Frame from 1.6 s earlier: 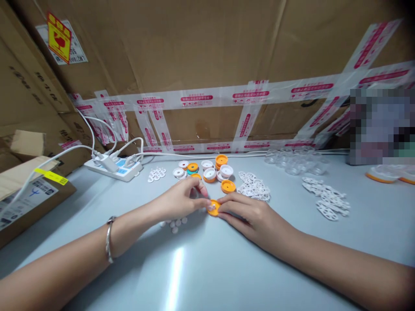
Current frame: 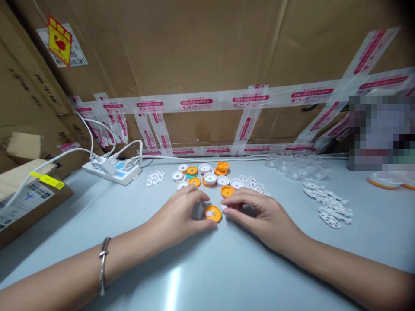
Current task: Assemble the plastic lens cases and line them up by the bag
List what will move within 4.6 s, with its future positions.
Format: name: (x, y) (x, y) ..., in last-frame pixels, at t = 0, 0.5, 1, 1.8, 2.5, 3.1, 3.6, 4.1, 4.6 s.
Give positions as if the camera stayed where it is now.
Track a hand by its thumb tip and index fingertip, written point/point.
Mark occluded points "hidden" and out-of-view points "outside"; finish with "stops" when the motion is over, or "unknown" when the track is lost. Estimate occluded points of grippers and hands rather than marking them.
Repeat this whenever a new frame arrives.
orange round case base: (213, 213) (216, 218) (218, 220) (218, 219) (220, 217) (223, 208) (223, 225) stops
small white gear: (209, 213) (212, 217) (214, 219) (214, 217) (215, 215) (220, 203) hidden hidden hidden
small white gear: (224, 208) (222, 217) (223, 217) (222, 216) (224, 215) (225, 211) (225, 227) hidden hidden
left hand: (216, 221)/(212, 206) (223, 232)/(214, 215) (224, 233)/(215, 216) (222, 226)/(216, 215) (222, 224)/(219, 211) (216, 215)/(229, 197) (219, 220)/(221, 225) (220, 221)/(227, 224) (219, 222)/(223, 226)
right hand: (225, 208)/(220, 207) (222, 220)/(219, 220) (224, 218)/(219, 221) (231, 222)/(222, 222) (226, 221)/(223, 213) (224, 200)/(221, 199) (217, 224)/(219, 211) (220, 222)/(222, 212) (222, 221)/(225, 211)

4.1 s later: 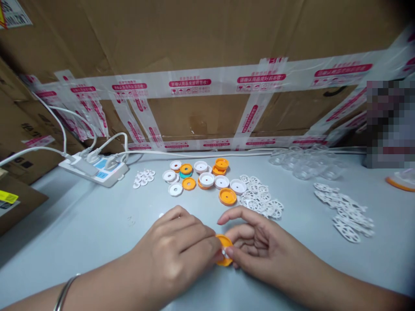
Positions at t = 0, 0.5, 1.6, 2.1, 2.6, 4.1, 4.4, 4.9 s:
orange round case base: (224, 251) (223, 251) (222, 236) (222, 235) (223, 229) (229, 238) (229, 240) hidden
white round case cap: (206, 179) (206, 179) (206, 179) (205, 172) (203, 206) (217, 231) (218, 234) (214, 242)
left hand: (217, 249)/(226, 251) (217, 251)/(221, 252) (195, 192)/(208, 186) (208, 182)/(207, 186) (205, 222)/(212, 191) (216, 245)/(235, 228) (216, 249)/(237, 233) (213, 261)/(228, 244)
right hand: (218, 250)/(220, 229) (219, 249)/(223, 230) (222, 258)/(219, 223) (225, 259)/(214, 218) (224, 249)/(215, 214) (226, 255)/(216, 228) (226, 255)/(218, 226) (223, 267)/(229, 228)

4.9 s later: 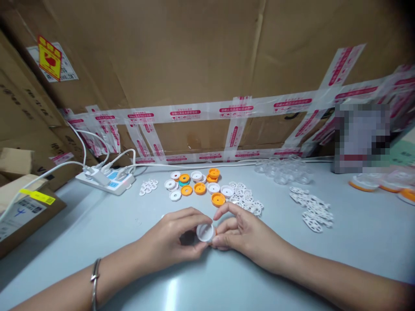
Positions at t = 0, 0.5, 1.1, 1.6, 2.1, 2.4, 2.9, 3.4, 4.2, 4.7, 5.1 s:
white round case cap: (205, 232) (213, 237) (214, 245) stops
white lens holder stem: hidden hidden hidden hidden (233, 196) (211, 221) (207, 230) (199, 213) (199, 213) (194, 207) (202, 224)
white perforated lens basket: hidden hidden hidden hidden hidden hidden hidden (296, 191) (249, 212) (212, 206) (209, 223)
left hand: (204, 244)/(215, 231) (212, 251)/(219, 228) (217, 265)/(222, 228) (207, 244)/(220, 228) (206, 237)/(215, 222) (209, 233)/(212, 221) (211, 230)/(203, 227) (200, 211)/(196, 212) (200, 213)/(190, 217) (195, 214)/(192, 196) (200, 228)/(211, 216)
right hand: (210, 244)/(216, 220) (246, 192)/(247, 193) (250, 183)/(250, 187) (249, 188)/(245, 195) (229, 195)/(234, 196) (212, 222)/(217, 222) (224, 207)/(222, 203) (301, 188)/(296, 192) (247, 202)/(257, 207) (211, 207)/(216, 199) (205, 224)/(205, 210)

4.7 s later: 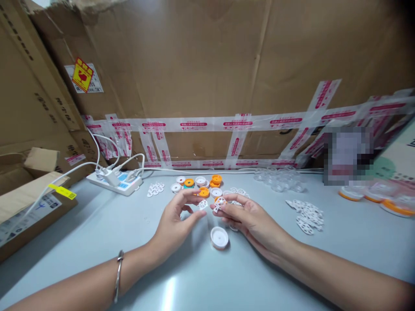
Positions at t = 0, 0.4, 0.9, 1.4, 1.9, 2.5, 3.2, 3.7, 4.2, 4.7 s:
white lens holder stem: (203, 205) (212, 218) (209, 216) (210, 218) (211, 217) (211, 212) (213, 209) (217, 213) (215, 208) (213, 207)
white perforated lens basket: (219, 204) (217, 217) (215, 216) (215, 218) (216, 216) (216, 210) (217, 208) (220, 212) (218, 208) (216, 206)
left hand: (204, 211)/(201, 195) (209, 222)/(220, 211) (209, 221)/(219, 212) (209, 221)/(220, 214) (210, 220)/(221, 212) (211, 218)/(219, 206) (206, 209)/(214, 207) (208, 214)/(215, 215) (209, 212)/(213, 210) (208, 209)/(208, 212)
right hand: (219, 204)/(222, 199) (215, 216)/(212, 208) (216, 214)/(214, 213) (218, 211)/(222, 214) (217, 213)/(226, 217) (216, 211)/(217, 207) (219, 210)/(218, 207) (222, 214)/(220, 212) (225, 202)/(220, 206) (269, 201)/(265, 199)

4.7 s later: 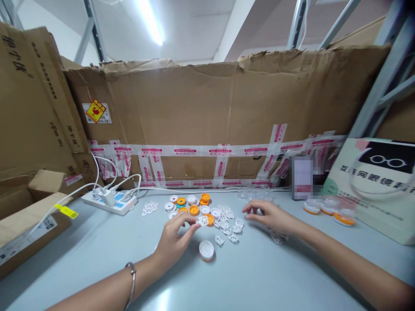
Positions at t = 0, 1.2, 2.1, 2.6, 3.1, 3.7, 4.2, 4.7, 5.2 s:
white lens holder stem: (201, 221) (203, 226) (204, 233) (204, 233) (205, 236) (206, 237) (206, 236) (204, 231) (206, 224)
white perforated lens basket: hidden (214, 211) (207, 231) (207, 230) (207, 234) (209, 236) (209, 235) (207, 230) (208, 222)
left hand: (197, 224)/(197, 226) (198, 228)/(201, 230) (201, 235)/(200, 238) (202, 236)/(202, 237) (202, 236)/(202, 238) (204, 237)/(205, 238) (202, 235)/(205, 236) (204, 233)/(205, 231) (204, 235)/(202, 226)
right hand: (246, 216)/(245, 215) (210, 213)/(208, 207) (208, 238)/(203, 227) (210, 237)/(207, 227) (210, 239)/(207, 233) (206, 243)/(214, 234) (207, 241)/(211, 235) (203, 241)/(206, 226) (206, 225)/(208, 220)

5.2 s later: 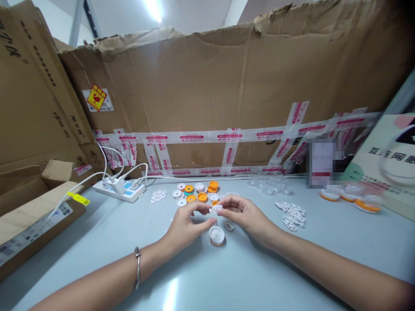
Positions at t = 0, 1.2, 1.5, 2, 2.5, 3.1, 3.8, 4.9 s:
orange round case base: (217, 243) (214, 230) (214, 230) (215, 230) (215, 230) (214, 230) (210, 215) (211, 219)
white round case cap: (217, 235) (214, 224) (214, 225) (215, 224) (215, 224) (214, 225) (208, 210) (211, 214)
white lens holder stem: (216, 210) (216, 213) (215, 217) (215, 218) (215, 218) (215, 218) (206, 205) (211, 208)
white perforated lens basket: (218, 208) (217, 211) (215, 215) (216, 216) (215, 216) (210, 210) (205, 203) (211, 206)
left hand: (214, 221)/(212, 213) (216, 232)/(216, 222) (219, 235)/(215, 222) (219, 234)/(216, 220) (218, 233)/(217, 220) (219, 231)/(218, 219) (213, 215)/(207, 207) (218, 221)/(212, 210)
right hand: (217, 212)/(218, 207) (218, 213)/(216, 209) (216, 218)/(213, 216) (219, 220)/(216, 222) (218, 219)/(216, 225) (216, 219)/(213, 220) (263, 174)/(259, 175) (262, 187)/(259, 188)

